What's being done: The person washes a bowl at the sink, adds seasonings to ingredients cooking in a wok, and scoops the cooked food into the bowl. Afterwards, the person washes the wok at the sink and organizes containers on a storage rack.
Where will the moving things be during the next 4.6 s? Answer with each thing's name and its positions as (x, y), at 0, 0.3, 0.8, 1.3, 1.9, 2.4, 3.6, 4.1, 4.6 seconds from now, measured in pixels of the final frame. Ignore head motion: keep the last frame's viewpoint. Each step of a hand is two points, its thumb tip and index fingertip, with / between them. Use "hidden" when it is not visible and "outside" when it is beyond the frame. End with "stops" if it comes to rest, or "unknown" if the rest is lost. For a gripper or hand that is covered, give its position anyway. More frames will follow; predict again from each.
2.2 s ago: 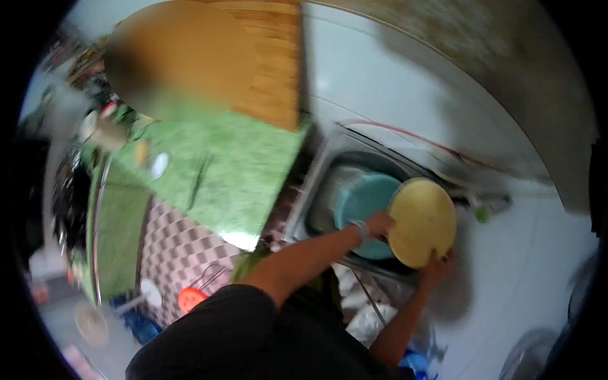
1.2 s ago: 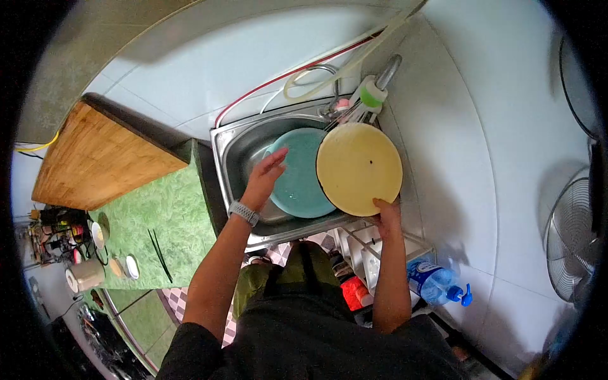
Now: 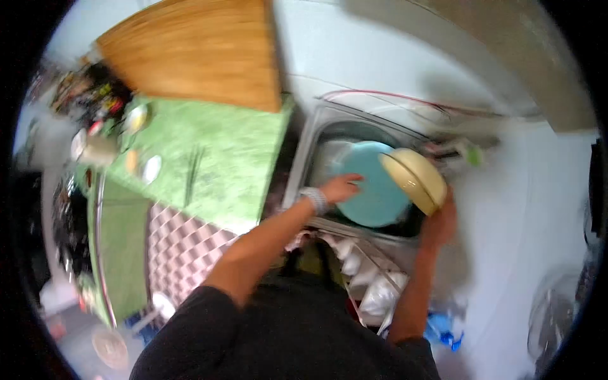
yellow enamel bowl: (415, 180) (440, 194) (403, 161) (392, 174) (393, 176) (372, 163) (235, 156) (230, 149) (230, 149)
left hand: (360, 189)/(363, 179) (339, 189)/(343, 180) (317, 194)/(321, 186) (298, 208)/(303, 197) (221, 243)/(227, 230) (214, 298)/(213, 290) (159, 298)/(163, 295) (145, 290)/(147, 286) (130, 273)/(134, 270)
right hand: (441, 204)/(449, 186) (458, 217)/(469, 205) (430, 181)/(434, 180) (395, 206)/(388, 201) (371, 204)/(355, 196) (366, 195)/(351, 190) (254, 177)/(257, 177) (226, 169)/(241, 161) (146, 217)/(152, 213)

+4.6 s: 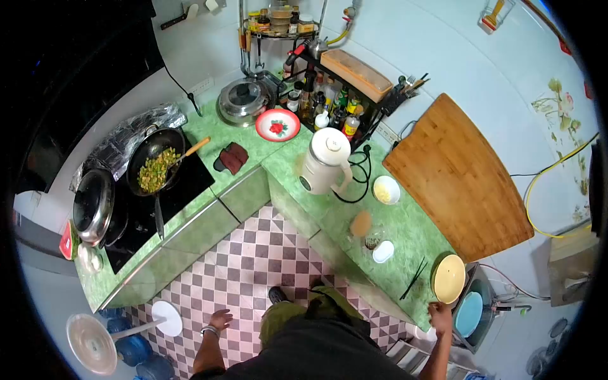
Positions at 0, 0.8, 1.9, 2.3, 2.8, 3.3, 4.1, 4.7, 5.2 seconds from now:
orange seasoning box with clear lid: (355, 75) (351, 73) (354, 76) (350, 72) (354, 69) (353, 68) (341, 64) (212, 187) (205, 265)
left hand: (226, 313)/(230, 310) (214, 310)/(218, 308) (211, 301)/(215, 298) (219, 297)/(219, 289) (206, 280)/(210, 278) (205, 276)/(209, 273) (232, 274)/(231, 268) (234, 214)/(234, 176) (209, 300)/(207, 255)
right hand: (430, 309)/(429, 306) (348, 70)/(360, 51) (355, 73)/(357, 52) (345, 74)/(353, 50) (341, 68)/(347, 49) (344, 71)/(349, 53) (348, 66)/(347, 40) (243, 191)/(207, 133) (206, 288)/(181, 233)

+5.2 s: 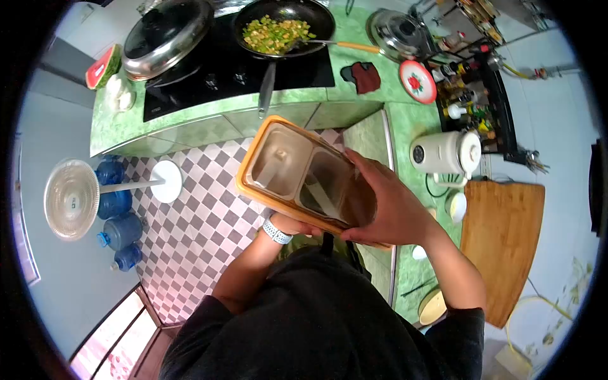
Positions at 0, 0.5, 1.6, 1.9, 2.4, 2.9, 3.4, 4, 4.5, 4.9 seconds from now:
orange seasoning box with clear lid: (315, 183) (362, 214) (294, 194) (289, 194) (276, 199) hidden hidden hidden hidden hidden
white plastic seasoning spoon: hidden (350, 233) (350, 233) (350, 233) (337, 228) (385, 243) (418, 269) (426, 226) (420, 227) (433, 232)
left hand: (311, 234)/(328, 174) (331, 239)/(356, 185) (252, 219)/(276, 158) (247, 218)/(273, 162) (229, 212)/(255, 160) unknown
right hand: (349, 234)/(356, 149) (444, 220)/(444, 189) (388, 244)/(387, 238) (379, 268)/(381, 261) (351, 254)/(360, 251) (403, 268)/(410, 267) (437, 288)/(440, 287) (436, 235)/(439, 235) (433, 238)/(433, 239) (445, 243)/(444, 244)

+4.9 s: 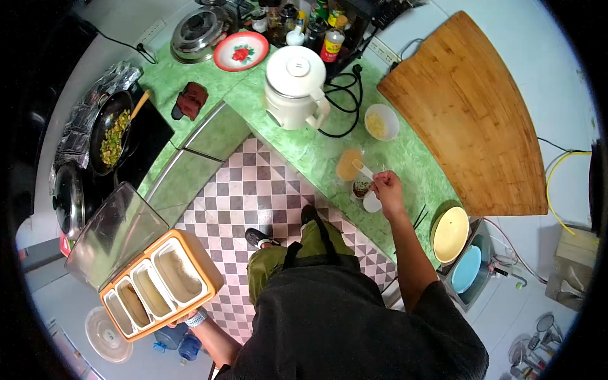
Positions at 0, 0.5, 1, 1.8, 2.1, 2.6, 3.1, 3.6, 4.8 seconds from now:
orange seasoning box with clear lid: hidden hidden hidden (171, 327) (167, 324) (165, 321) (172, 324) (163, 314) (165, 309)
white plastic seasoning spoon: (364, 170) (315, 171) (152, 105) (114, 106) (116, 95) (111, 112) (111, 113) (113, 99) (102, 122)
right hand: (374, 176)/(375, 178) (312, 185)/(313, 189) (136, 110)/(138, 111) (104, 101)/(107, 98) (107, 91)/(110, 88) (102, 107)/(105, 103) (101, 110)/(105, 105) (104, 97)/(106, 94) (92, 120)/(94, 118)

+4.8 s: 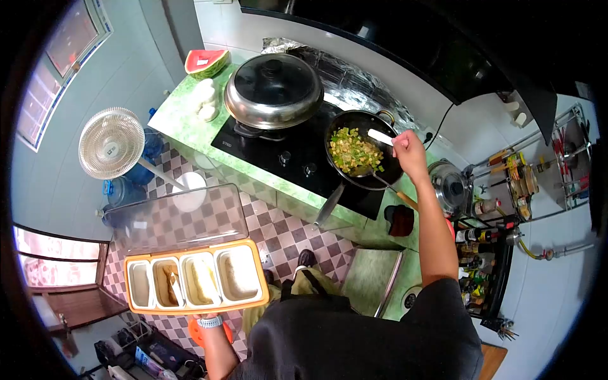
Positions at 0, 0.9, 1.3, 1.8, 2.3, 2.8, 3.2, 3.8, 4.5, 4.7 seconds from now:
orange seasoning box with clear lid: (196, 278) (184, 294) (188, 293) (191, 291) (187, 285) (210, 265) (262, 286) (376, 311) (513, 278) (511, 277)
white plastic seasoning spoon: (381, 138) (397, 127) (386, 141) (378, 155) (387, 157) (251, 278) (336, 263) (336, 263) hidden hidden
left hand: (180, 306)/(176, 279) (178, 322)/(172, 298) (181, 321)/(173, 297) (181, 316)/(175, 292) (175, 307)/(171, 280) (189, 287)/(195, 258) unknown
right hand: (395, 140)/(397, 142) (412, 134)/(413, 134) (403, 144)/(404, 145) (393, 154)/(395, 157) (403, 158)/(404, 162) (273, 285)/(277, 286) (324, 328)/(333, 316) (416, 371)/(440, 346) (506, 299)/(529, 277) (505, 292)/(524, 278)

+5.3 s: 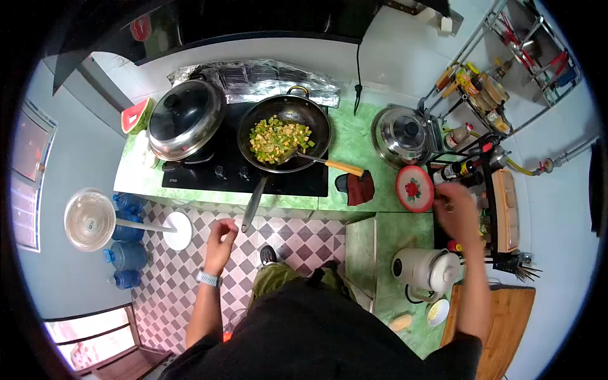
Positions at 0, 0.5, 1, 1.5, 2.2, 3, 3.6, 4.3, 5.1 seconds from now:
metal spatula with wooden handle: (326, 162) (322, 153) (322, 114) (298, 122) (290, 141) (320, 112) (300, 129) (330, 124) (281, 115)
left hand: (237, 230)/(236, 224) (262, 199)/(265, 201) (265, 199)/(263, 207) (266, 197)/(260, 208) (270, 205)/(268, 210) (263, 204)/(256, 212) (262, 200)/(256, 209) (269, 209)/(266, 214) (265, 204)/(260, 209)
right hand: (434, 200)/(445, 173) (344, 162)/(346, 156) (339, 117)/(341, 113) (307, 121)/(310, 123) (316, 147)/(303, 138) (330, 107)/(333, 109) (327, 131)/(309, 125) (337, 119)/(346, 121) (292, 115)/(281, 113)

